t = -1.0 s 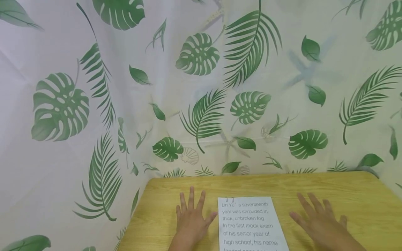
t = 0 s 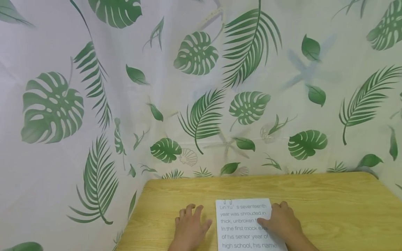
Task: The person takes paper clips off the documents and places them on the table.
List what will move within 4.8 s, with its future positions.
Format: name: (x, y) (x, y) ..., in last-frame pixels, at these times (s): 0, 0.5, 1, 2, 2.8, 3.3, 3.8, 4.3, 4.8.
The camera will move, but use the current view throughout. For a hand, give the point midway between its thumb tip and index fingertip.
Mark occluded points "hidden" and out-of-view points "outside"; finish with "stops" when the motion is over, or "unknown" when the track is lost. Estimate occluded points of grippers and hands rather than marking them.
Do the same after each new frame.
green paper clip: (225, 202) (224, 203) (224, 204) (223, 202) (224, 203) (223, 205) (219, 203) (209, 198) (204, 198)
left hand: (213, 207) (215, 209) (216, 209) (221, 195) (230, 196) (229, 199) (225, 198) (216, 193) (212, 194)

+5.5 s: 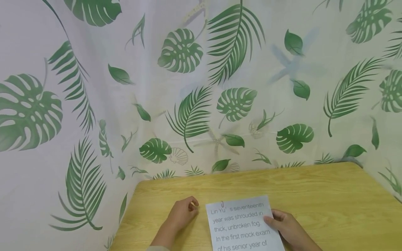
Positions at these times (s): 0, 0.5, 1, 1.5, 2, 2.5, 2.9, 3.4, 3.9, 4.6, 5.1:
red paper clip: (222, 204) (222, 204) (222, 204) (222, 204) (222, 204) (222, 205) (223, 205) (220, 205) (215, 203) (204, 194) (203, 203)
left hand: (205, 201) (204, 202) (201, 197) (203, 189) (220, 192) (227, 197) (228, 197) (226, 198) (221, 196) (210, 189) (210, 199)

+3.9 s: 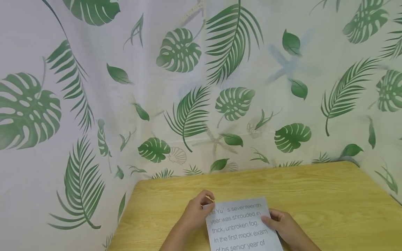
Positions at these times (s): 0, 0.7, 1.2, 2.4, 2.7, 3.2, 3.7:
red paper clip: (214, 202) (202, 193) (202, 202) hidden hidden (202, 207) (202, 207)
left hand: (220, 195) (209, 188) (209, 198) (209, 199) (207, 195) (202, 194) (201, 199)
right hand: (261, 206) (262, 206) (261, 206) (262, 206) (262, 206) (262, 206) (263, 198)

